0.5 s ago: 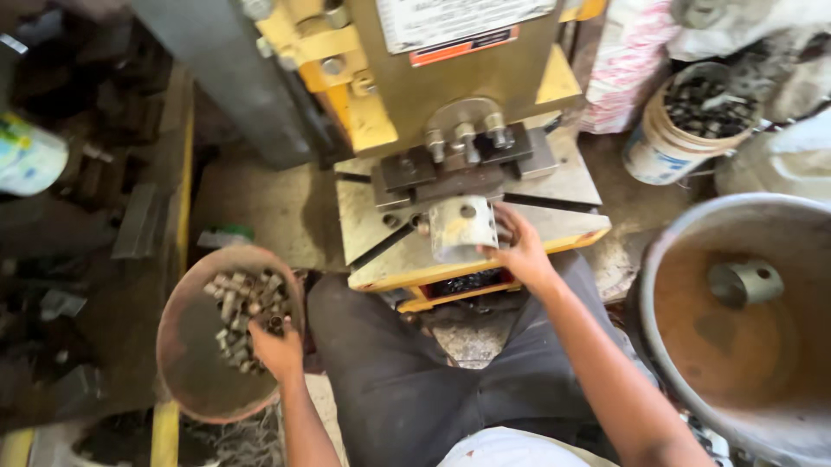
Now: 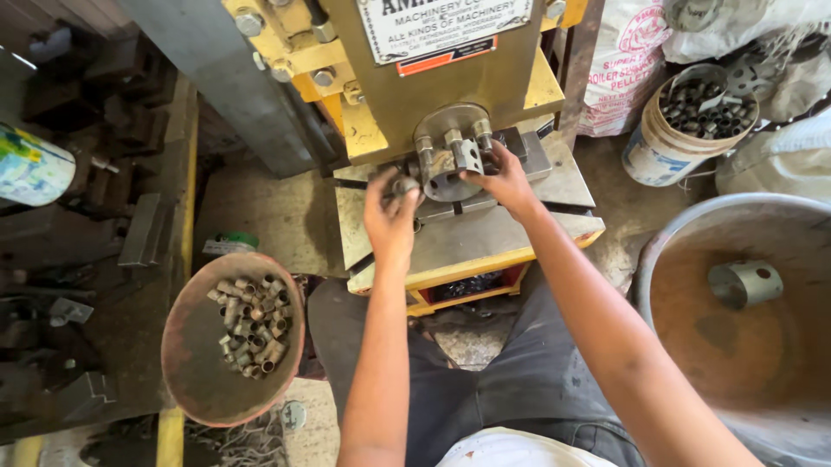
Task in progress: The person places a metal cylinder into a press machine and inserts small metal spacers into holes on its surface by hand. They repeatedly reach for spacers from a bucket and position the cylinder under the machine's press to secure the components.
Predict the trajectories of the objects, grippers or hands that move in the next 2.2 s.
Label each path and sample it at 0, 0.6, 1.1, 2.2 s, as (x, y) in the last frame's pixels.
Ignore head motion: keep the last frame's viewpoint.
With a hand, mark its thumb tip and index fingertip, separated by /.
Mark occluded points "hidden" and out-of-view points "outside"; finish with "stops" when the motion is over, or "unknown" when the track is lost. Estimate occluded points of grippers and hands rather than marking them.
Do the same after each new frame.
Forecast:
handful of small metal spacers: (400, 188) (403, 199) (405, 225) hidden
left hand: (414, 192)/(398, 176) (384, 190)/(390, 185) (399, 218)/(396, 216) (442, 151)/(424, 144)

